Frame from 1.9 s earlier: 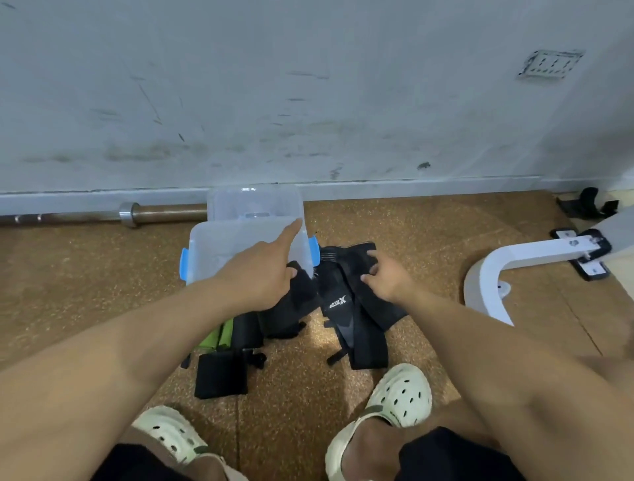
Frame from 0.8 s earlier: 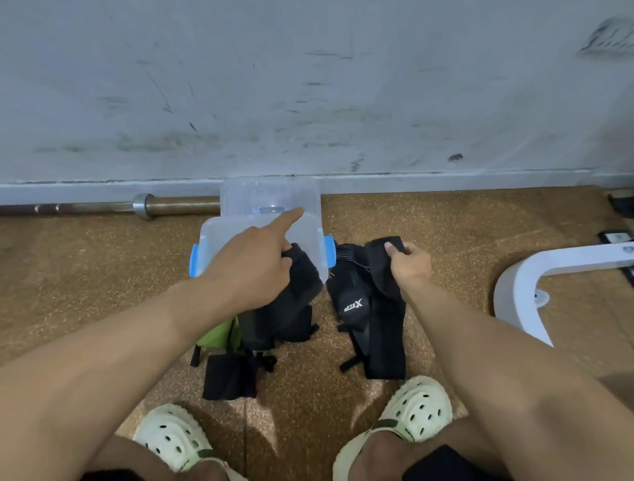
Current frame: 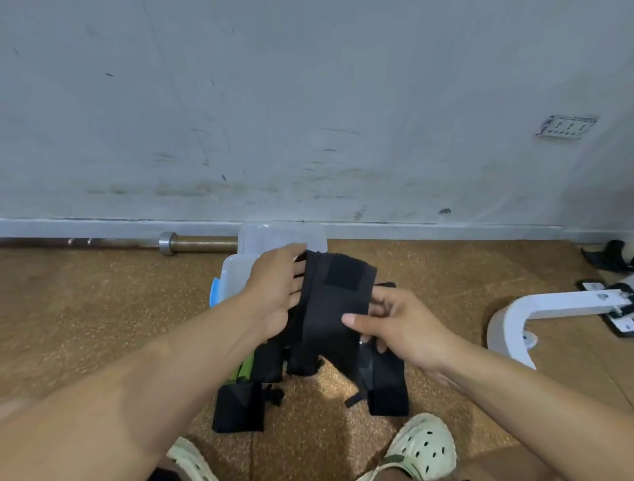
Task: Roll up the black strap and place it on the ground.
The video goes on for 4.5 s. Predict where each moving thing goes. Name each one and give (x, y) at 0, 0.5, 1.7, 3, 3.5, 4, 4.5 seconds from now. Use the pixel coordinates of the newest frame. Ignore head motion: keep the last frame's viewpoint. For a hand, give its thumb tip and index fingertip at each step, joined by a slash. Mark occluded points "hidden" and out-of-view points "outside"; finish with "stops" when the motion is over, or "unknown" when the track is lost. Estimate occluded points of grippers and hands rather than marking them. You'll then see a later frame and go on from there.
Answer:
black wrist strap with yellow XUEYING logo: (296, 312) (309, 312) (311, 290) (339, 318) (333, 279) (349, 272) (345, 289)
black wrist strap with yellow XUEYING logo: (337, 303) (348, 292) (357, 306) (357, 293) (366, 308) (371, 306) (365, 300)
left hand: (310, 253)/(303, 254) (332, 290)/(285, 218) (320, 260)/(276, 212) (342, 264)/(313, 216) (320, 242)/(284, 200) (338, 253)/(292, 214) (348, 267)/(306, 217)
right hand: (347, 320)/(337, 309) (365, 268)/(365, 270) (368, 270)/(361, 262) (370, 262)/(364, 255) (369, 262)/(376, 243) (379, 241)/(372, 237) (373, 253)/(367, 255)

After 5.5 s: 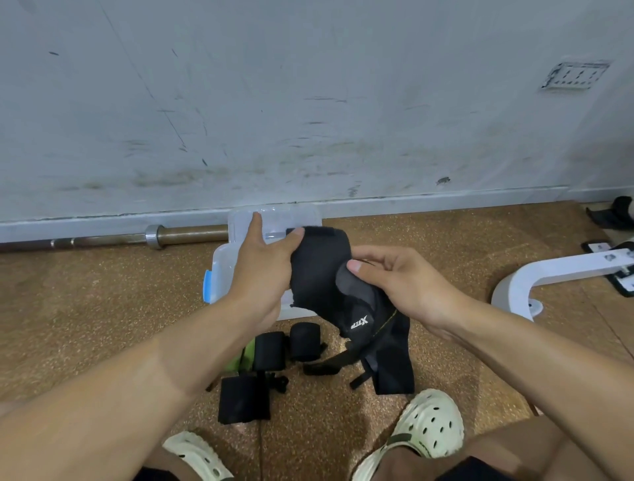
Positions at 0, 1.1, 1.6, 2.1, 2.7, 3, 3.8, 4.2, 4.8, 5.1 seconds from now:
black wrist strap with yellow XUEYING logo: (324, 278) (341, 285) (340, 284) (341, 295) (343, 287) (335, 281) (333, 294) (348, 286) (348, 283) (355, 285)
black wrist strap with yellow XUEYING logo: (347, 298) (347, 305) (345, 304) (343, 319) (342, 312) (341, 311) (332, 319) (320, 340) (346, 317) (351, 319)
left hand: (303, 229)/(254, 208) (333, 238)/(278, 209) (339, 247)/(285, 204) (344, 263)/(294, 210) (346, 266)/(304, 208) (317, 230)/(263, 209) (331, 257)/(330, 207) (344, 242)/(337, 215) (350, 258)/(352, 232) (357, 262)/(356, 242)
right hand: (354, 263)/(336, 250) (356, 257)/(352, 265) (353, 255)/(372, 250) (352, 268)/(334, 268) (355, 263)/(339, 260) (346, 277)/(335, 280) (357, 250)/(338, 270) (368, 243)/(363, 253) (362, 253)/(378, 234) (360, 264)/(362, 232)

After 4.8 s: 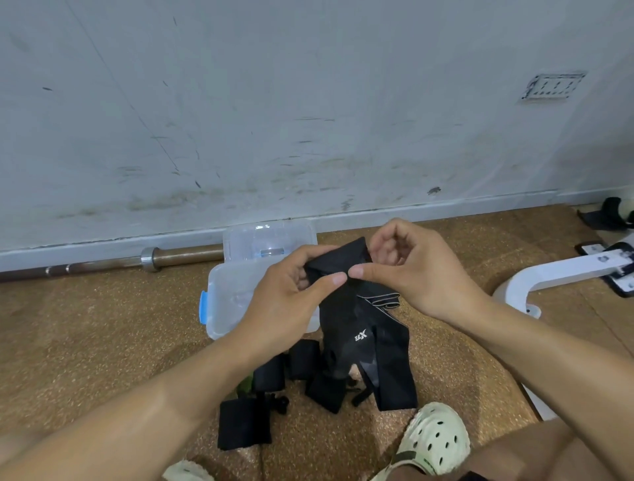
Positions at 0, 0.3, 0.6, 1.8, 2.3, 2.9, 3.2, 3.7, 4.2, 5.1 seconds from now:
black wrist strap with yellow XUEYING logo: (340, 303) (346, 304) (349, 297) (329, 299) (331, 298) (337, 297) (331, 299) (327, 293) (333, 299) (328, 295)
black wrist strap with yellow XUEYING logo: (339, 337) (344, 339) (347, 332) (325, 339) (330, 338) (336, 332) (331, 335) (325, 333) (334, 335) (330, 325)
left hand: (341, 277)/(341, 251) (347, 281)/(346, 261) (337, 254)/(353, 263) (323, 261)/(323, 240) (323, 269)/(325, 241) (336, 261)/(333, 245) (328, 267)/(325, 240) (328, 282)/(312, 225) (320, 254)/(332, 261) (325, 277)/(312, 244)
right hand: (352, 272)/(367, 252) (350, 284)/(350, 251) (351, 267)/(355, 251) (346, 288)/(340, 250) (347, 267)/(338, 235) (352, 271)/(334, 246) (345, 285)/(328, 254) (338, 279)/(332, 259) (342, 280)/(328, 253) (348, 276)/(335, 251)

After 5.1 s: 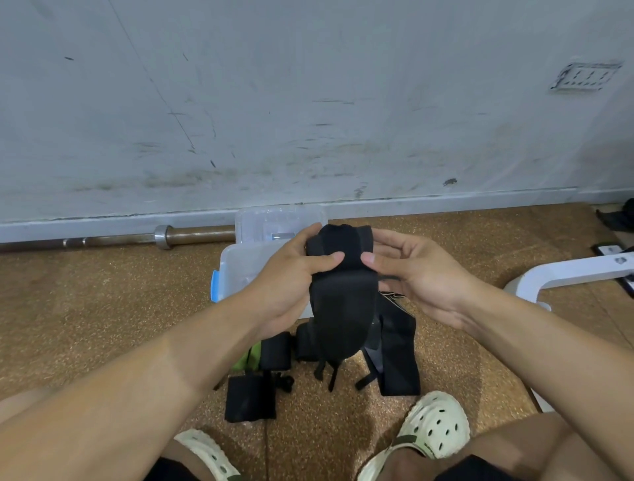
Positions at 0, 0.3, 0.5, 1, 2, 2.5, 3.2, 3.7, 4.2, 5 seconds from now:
black wrist strap with yellow XUEYING logo: (343, 278) (338, 284) (340, 276) (347, 278) (353, 268) (347, 269) (344, 261) (350, 253) stops
black wrist strap with yellow XUEYING logo: (343, 307) (338, 313) (337, 308) (349, 303) (352, 298) (347, 296) (347, 285) (349, 276) stops
left hand: (341, 260)/(328, 227) (335, 261)/(328, 230) (342, 258)/(330, 218) (340, 236)/(355, 239) (356, 251)/(361, 253) (331, 227)/(361, 242) (336, 269)/(339, 225) (338, 230)/(350, 234) (342, 253)/(344, 233) (340, 276)/(334, 232)
right hand: (364, 260)/(352, 234) (354, 266)/(343, 235) (356, 263)/(352, 232) (360, 261)/(360, 236) (365, 256)/(369, 215) (357, 272)/(366, 240) (358, 264)/(351, 227) (363, 266)/(366, 224) (370, 244)/(352, 233) (368, 236)/(350, 230)

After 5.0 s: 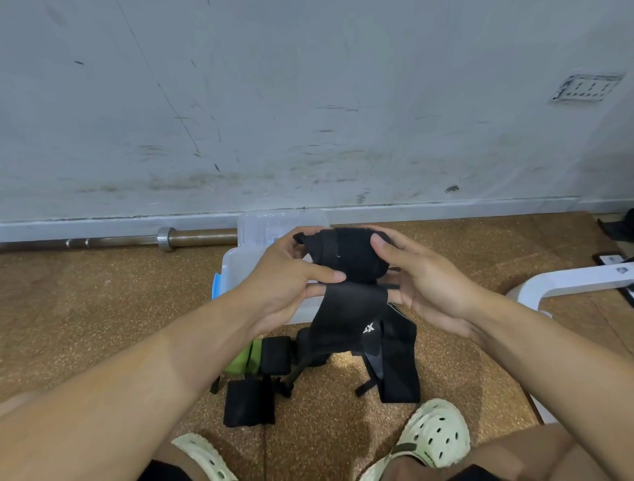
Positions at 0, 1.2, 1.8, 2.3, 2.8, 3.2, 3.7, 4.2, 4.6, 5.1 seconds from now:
black wrist strap with yellow XUEYING logo: (349, 258) (354, 268) (355, 260) (355, 265) (349, 277) (346, 296) (330, 315) (298, 390) (305, 406) (278, 401)
black wrist strap with yellow XUEYING logo: (350, 278) (356, 279) (356, 262) (356, 266) (350, 278) (347, 297) (330, 316) (298, 392) (305, 407) (278, 403)
left hand: (343, 282)/(337, 237) (352, 271)/(341, 228) (337, 275)/(339, 241) (327, 283)/(356, 258) (351, 275)/(336, 255) (350, 280)/(344, 269) (322, 306)/(309, 263) (291, 324)/(285, 273) (271, 323)/(265, 275) (271, 325)/(266, 280)
right hand: (371, 243)/(353, 235) (365, 261)/(345, 259) (366, 275)/(363, 240) (352, 303)/(360, 238) (348, 301)/(347, 257) (348, 308)/(343, 278) (329, 330)/(339, 308) (292, 397)/(318, 384) (296, 416)/(328, 406) (272, 409)/(292, 405)

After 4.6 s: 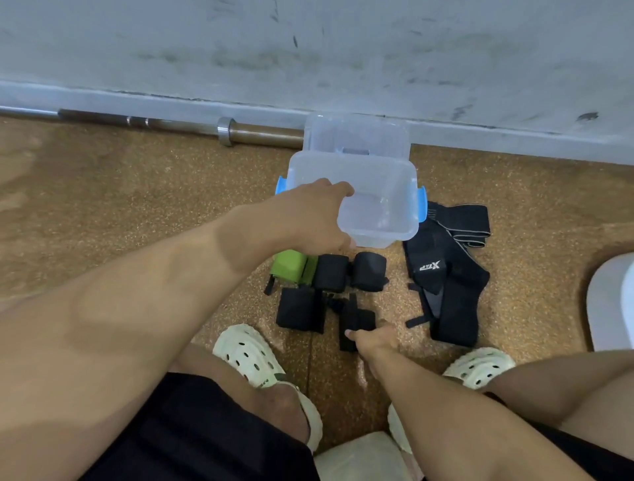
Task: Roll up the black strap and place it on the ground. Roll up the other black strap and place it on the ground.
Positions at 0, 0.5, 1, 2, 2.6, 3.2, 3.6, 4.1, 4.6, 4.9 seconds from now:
black wrist strap with yellow XUEYING logo: (356, 325) (330, 316) stops
black wrist strap with yellow XUEYING logo: (356, 326) (330, 317) stops
black strap with white Xtep logo: (448, 283) (448, 283) (448, 283) (448, 272) (445, 283) (470, 288) (599, 260) outside (487, 179) (475, 173)
left hand: (356, 239)/(351, 184) (356, 241)/(352, 190) (362, 243)/(358, 192) (434, 251)/(431, 200) (427, 262)/(427, 214) (464, 280)/(462, 214) (601, 271)/(608, 161) outside/(603, 171) (538, 102)/(522, 123) (504, 93)/(501, 117)
right hand: (345, 332)/(376, 330) (323, 321)/(341, 321) (321, 319)/(337, 319) (431, 297)/(454, 286) (441, 321)/(473, 309) (483, 269)/(478, 248) outside outside (552, 188)/(544, 146) (471, 262)/(456, 190)

